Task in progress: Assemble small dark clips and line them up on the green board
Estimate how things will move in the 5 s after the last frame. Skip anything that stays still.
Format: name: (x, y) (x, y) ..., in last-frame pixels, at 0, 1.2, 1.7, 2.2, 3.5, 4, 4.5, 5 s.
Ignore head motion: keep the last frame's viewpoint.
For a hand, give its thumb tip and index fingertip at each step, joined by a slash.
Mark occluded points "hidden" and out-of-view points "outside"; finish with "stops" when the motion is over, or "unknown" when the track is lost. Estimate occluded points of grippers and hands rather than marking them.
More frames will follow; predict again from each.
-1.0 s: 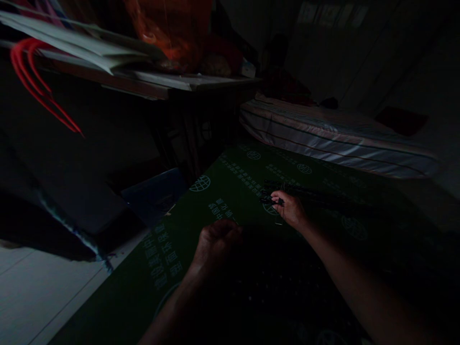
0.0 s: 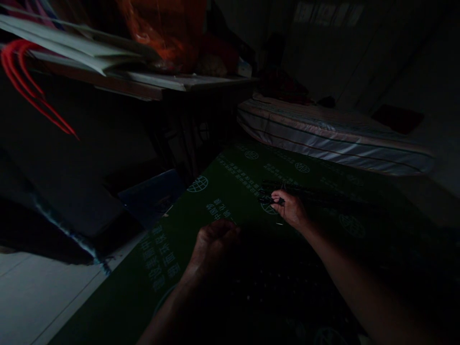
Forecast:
wire keycap puller: (281, 201) (288, 265) (276, 262) (280, 265) (273, 260) (288, 256) (290, 268) (283, 274)
left hand: (241, 230)/(239, 234) (243, 235)/(243, 235) (245, 235)/(244, 235) (261, 272)/(270, 260) (260, 263)/(271, 257) (264, 255)/(269, 251) (260, 253)/(266, 250) (265, 253)/(263, 249)
right hand: (273, 205)/(270, 197) (270, 271)/(265, 275) (257, 277)/(257, 282) (258, 277)/(262, 281) (267, 263)/(268, 258) (270, 250)/(264, 253) (274, 260)/(258, 262) (268, 263)/(262, 248)

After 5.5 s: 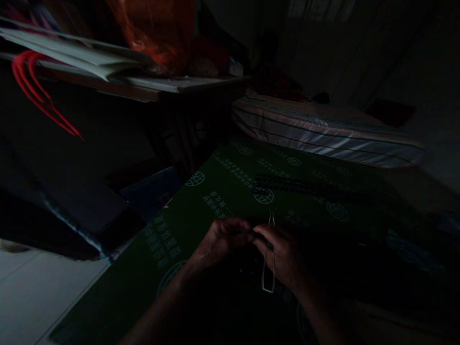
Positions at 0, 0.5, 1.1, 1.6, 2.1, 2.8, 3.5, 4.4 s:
wire keycap puller: (270, 246) (283, 202) (280, 199) (279, 196) (278, 196) (278, 196) (278, 196) (300, 244)
small black keycap: (252, 232) (273, 199) (270, 197) (269, 195) (269, 194) (269, 194) (268, 194) hidden
left hand: (253, 236)/(254, 234) (238, 218)/(238, 221) (234, 214)/(232, 218) (234, 216)/(234, 219) (235, 216)/(234, 219) (235, 216)/(234, 219) (235, 217)/(235, 219) (244, 223)/(243, 224)
right hand: (257, 239)/(251, 230) (275, 202)/(273, 197) (272, 200)/(270, 195) (270, 198)/(269, 193) (270, 198)/(268, 192) (270, 198)/(268, 192) (270, 197)/(267, 192) (280, 246)/(282, 246)

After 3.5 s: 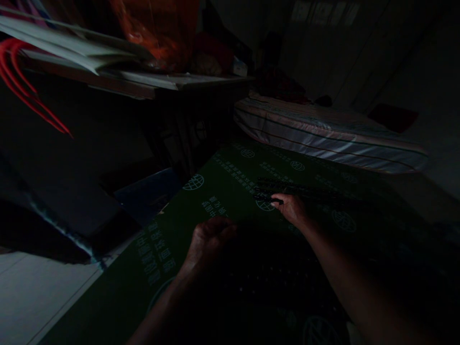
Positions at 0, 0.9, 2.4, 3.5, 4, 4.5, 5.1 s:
wire keycap puller: (281, 202) (309, 262) (274, 255) (267, 247) (275, 246) (284, 243) (290, 247)
left hand: (237, 227)/(236, 229) (246, 235)/(245, 236) (260, 263)/(268, 254) unknown
right hand: (273, 204)/(270, 197) (286, 263)/(288, 261) (257, 256)/(260, 257) (263, 251)/(262, 237) (267, 252)/(265, 243) (273, 248)/(276, 244) (275, 243)/(273, 247)

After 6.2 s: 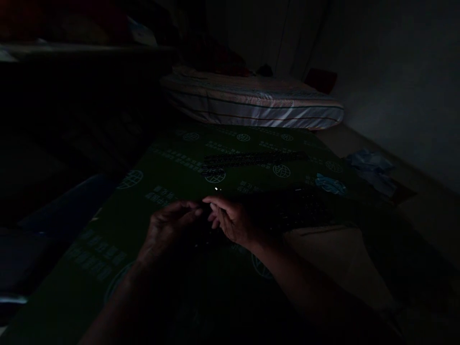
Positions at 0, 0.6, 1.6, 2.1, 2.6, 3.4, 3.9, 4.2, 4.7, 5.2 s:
wire keycap puller: (222, 211) (218, 225) (212, 225) (228, 200) (236, 176) stops
small black keycap: (201, 206) (197, 216) (192, 218) (210, 198) (226, 178) stops
left hand: (204, 211)/(201, 210) (201, 218)/(196, 216) (196, 220)/(190, 218) (190, 212)/(188, 211) (184, 208)/(183, 212) (185, 209)/(183, 213) stops
right hand: (212, 208)/(200, 202) (201, 224)/(193, 216) (197, 223)/(189, 220) (214, 202)/(208, 198) (229, 181)/(225, 177) stops

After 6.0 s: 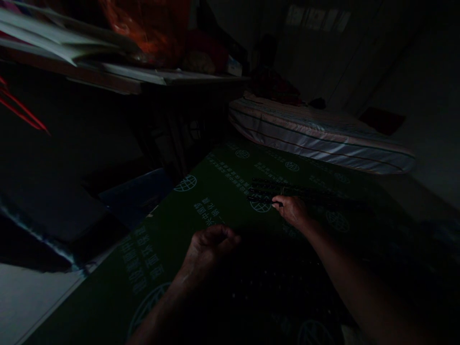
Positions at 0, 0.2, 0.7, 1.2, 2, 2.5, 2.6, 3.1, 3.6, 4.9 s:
wire keycap puller: (281, 204) (281, 205) (282, 205) (314, 236) (294, 270) (279, 269) (280, 267) (282, 268) (273, 269) (290, 272)
left hand: (243, 237)/(236, 242) (242, 237)/(237, 242) (243, 237)/(238, 242) (244, 238)/(238, 239) (248, 244)/(244, 246) (248, 244)/(244, 247) (248, 244)/(245, 248) (267, 278)/(273, 266) (260, 275)/(271, 269) (267, 268)/(269, 270)
right hand: (274, 205)/(271, 202) (274, 206)/(271, 202) (274, 206)/(272, 200) (300, 229)/(289, 219) (272, 275)/(276, 273) (262, 273)/(266, 278) (262, 271)/(265, 276) (264, 268)/(265, 273) (269, 266)/(265, 261) (273, 269)/(275, 272)

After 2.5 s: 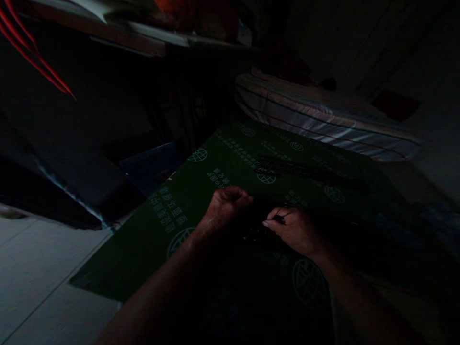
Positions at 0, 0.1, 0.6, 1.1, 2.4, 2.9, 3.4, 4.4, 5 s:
wire keycap puller: (279, 219) (279, 218) (281, 219) (274, 221) (288, 220) (292, 216) (295, 215) (280, 226) (295, 185)
small black keycap: hidden hidden hidden hidden hidden (270, 211) (266, 206) (263, 211) (285, 182)
left hand: (255, 199)/(251, 202) (255, 199)/(252, 202) (269, 224)/(274, 217) (263, 226)/(271, 222) (269, 219)/(271, 221) (269, 216)/(270, 211) (268, 209)/(265, 209) stops
right hand: (265, 221)/(267, 226) (265, 220)/(267, 225) (266, 218)/(267, 223) (270, 219)/(267, 216) (274, 216)/(275, 221) (282, 210)/(272, 205) (286, 204)/(276, 193) (266, 220)/(259, 209) (286, 185)/(284, 185)

